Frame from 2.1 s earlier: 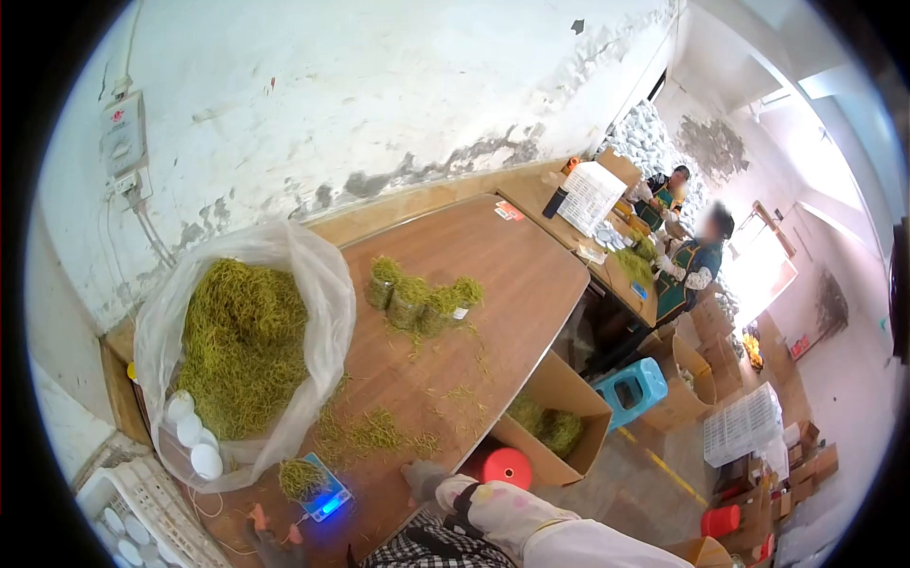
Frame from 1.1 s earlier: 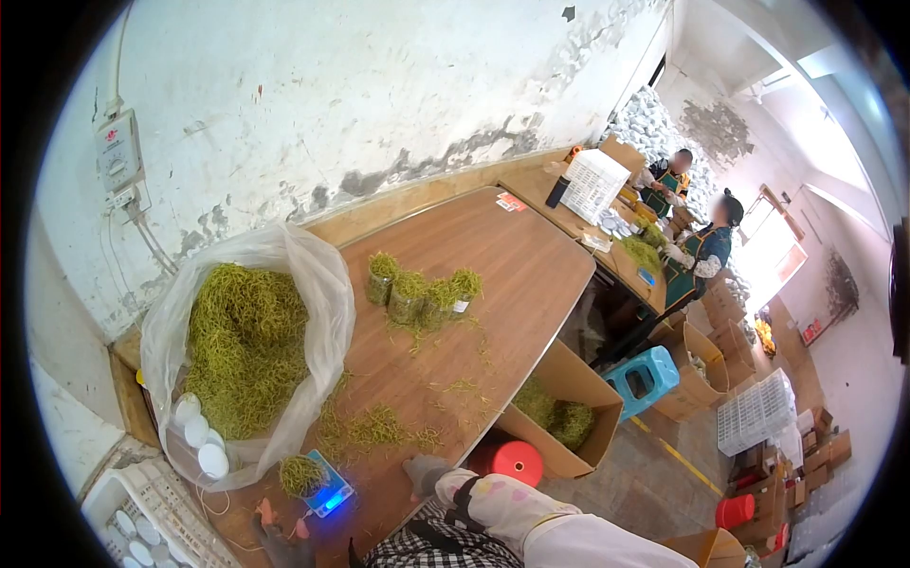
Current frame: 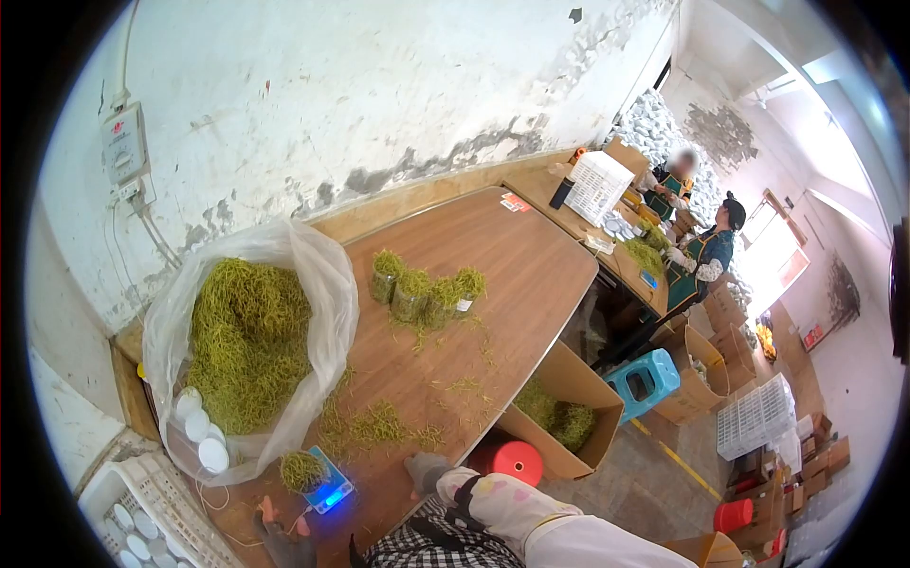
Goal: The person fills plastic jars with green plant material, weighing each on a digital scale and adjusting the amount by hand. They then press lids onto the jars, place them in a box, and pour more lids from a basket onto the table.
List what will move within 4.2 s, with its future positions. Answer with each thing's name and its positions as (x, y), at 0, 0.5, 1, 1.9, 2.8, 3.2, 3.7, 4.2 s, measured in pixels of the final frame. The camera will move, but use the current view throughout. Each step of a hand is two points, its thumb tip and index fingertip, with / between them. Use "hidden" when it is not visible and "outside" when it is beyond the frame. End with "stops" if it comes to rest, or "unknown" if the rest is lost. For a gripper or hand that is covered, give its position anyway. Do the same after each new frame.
left hand: (302, 518)/(267, 496) (289, 521)/(253, 501) (294, 526)/(254, 507) (302, 498)/(264, 476) (293, 505)/(256, 484) (293, 517)/(255, 497) (314, 488)/(265, 462) (303, 478)/(287, 457)
right hand: (417, 493)/(412, 467) (415, 493)/(420, 471) (416, 489)/(417, 468) (321, 484)/(316, 452) (369, 423)/(367, 414) (398, 471)/(398, 459) (349, 474)/(336, 442) (343, 452)/(331, 428)

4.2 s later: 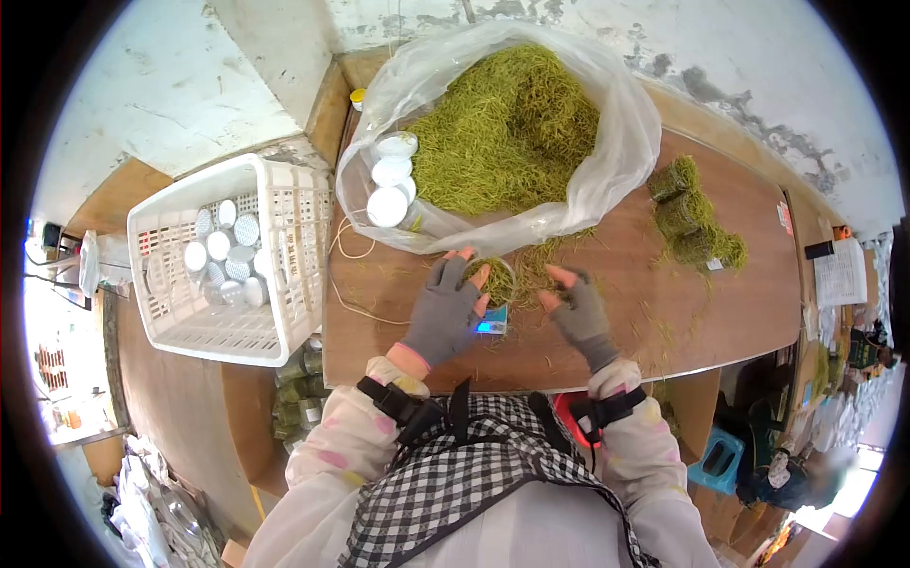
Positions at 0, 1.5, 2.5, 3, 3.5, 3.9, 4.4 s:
left hand: (484, 296)/(485, 264) (489, 295)/(490, 264) (493, 302)/(473, 253) (484, 313)/(477, 261) (491, 295)/(483, 258) (409, 234)/(397, 208) (399, 214)/(396, 207)
right hand: (540, 301)/(548, 270) (695, 289)/(711, 292) (596, 322)/(603, 318) (500, 276)/(506, 259) (504, 291)/(514, 252) (511, 282)/(513, 250) (577, 323)/(592, 295)

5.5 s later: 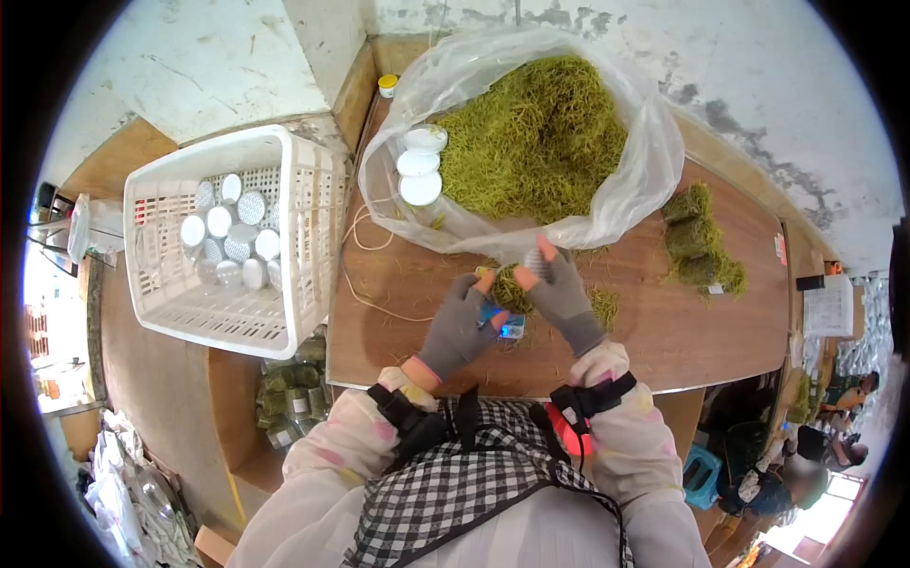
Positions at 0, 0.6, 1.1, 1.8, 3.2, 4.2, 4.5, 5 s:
clear plastic jar of green plant material: (510, 290) (482, 294) (527, 320) (517, 336) hidden hidden hidden hidden
round silver jar lid: (536, 266) (526, 284) (586, 301) (579, 315) hidden hidden hidden hidden
clear plastic jar of green plant material: (692, 237) (692, 237) (692, 237) (692, 237) (698, 238) (541, 291) (520, 293) (522, 294)
left hand: (506, 318)/(487, 270) (465, 284)/(468, 263) (503, 331)/(475, 252) (495, 327)/(481, 285) (412, 377)/(395, 354) (426, 355)/(409, 321) (407, 359)/(390, 329) (414, 340)/(399, 310)
right hand: (523, 268)/(543, 238) (496, 300)/(515, 243) (613, 294)/(589, 235) (582, 326)/(555, 275) (703, 244)/(742, 237) (529, 322)/(571, 249) (512, 327)/(556, 255) (556, 376)/(562, 355)

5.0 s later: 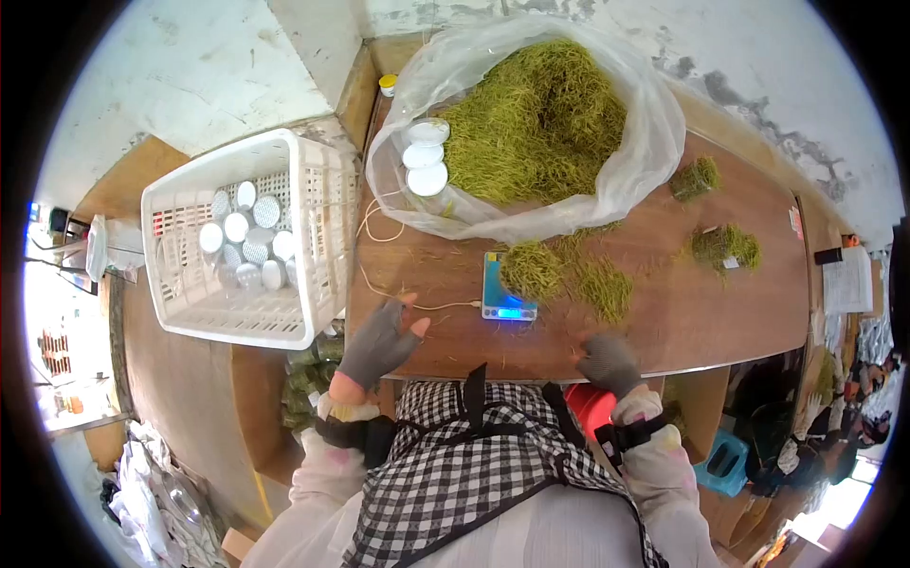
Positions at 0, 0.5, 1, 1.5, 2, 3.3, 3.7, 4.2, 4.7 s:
left hand: (424, 322)/(410, 294) (493, 291)/(479, 251) (515, 272)/(507, 269) (520, 273)/(513, 262) (520, 273)/(515, 261) (515, 287)/(515, 262) (482, 281)/(470, 244) (414, 317)/(406, 294) (423, 317)/(414, 294)
right hand: (571, 357)/(577, 335) (550, 313)/(558, 286) (543, 285)/(548, 268) (599, 296)/(625, 273) (597, 234)/(608, 220) (539, 284)/(543, 260) (596, 302)/(598, 292) (540, 331)/(542, 326) (543, 341)/(547, 332)

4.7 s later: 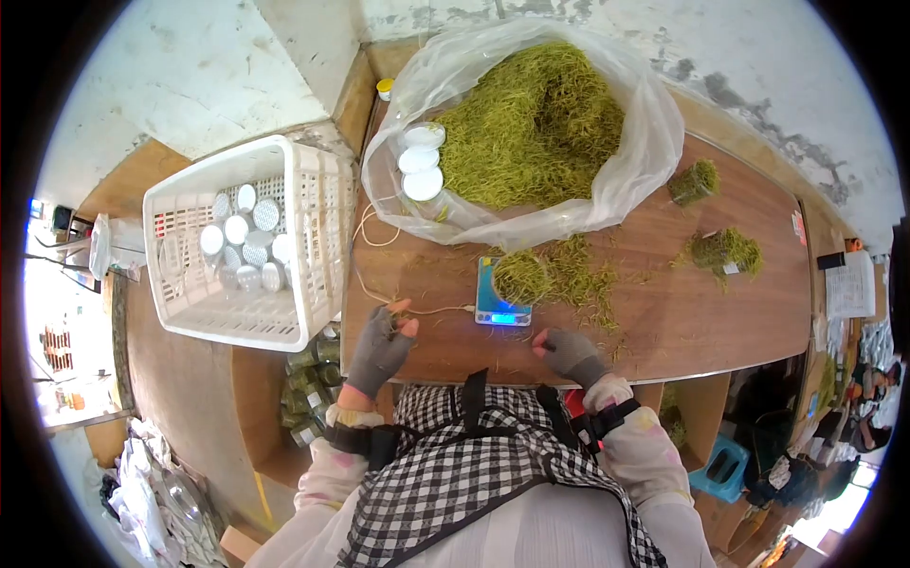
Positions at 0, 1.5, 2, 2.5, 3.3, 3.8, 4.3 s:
left hand: (414, 322)/(406, 299) (434, 317)/(424, 296) (435, 326)/(427, 305) (441, 320)/(431, 296) (530, 316)/(536, 269) (520, 303)/(521, 271) (523, 293)/(530, 270)
right hand: (536, 347)/(541, 337) (544, 283)/(545, 278) (594, 293)/(599, 285) (577, 301)/(593, 281) (526, 280)/(532, 268) (525, 287)/(539, 265) (548, 306)/(555, 281)

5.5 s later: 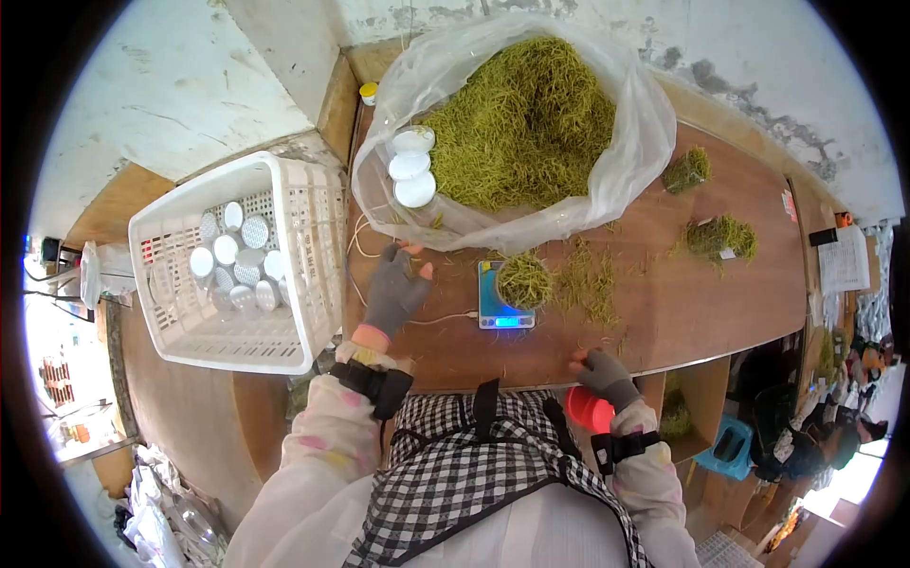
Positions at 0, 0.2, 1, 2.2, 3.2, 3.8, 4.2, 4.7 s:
round silver jar lid: (414, 189) (414, 189) (414, 189) hidden (422, 190) (466, 244) (558, 305) (580, 277)
left hand: (429, 266)/(416, 243) (433, 292)/(423, 270) (437, 317)/(428, 296) (532, 310)/(542, 274) (430, 212)/(424, 200) (439, 213)/(446, 214) (534, 307)/(527, 277) (531, 312)/(503, 243)
right hand: (575, 358)/(577, 351) (549, 363)/(551, 353) (571, 334)/(577, 324) (601, 291)/(604, 281) (607, 372)/(611, 366) (572, 338)/(602, 290) (532, 326)/(561, 258) (567, 278)/(576, 255)

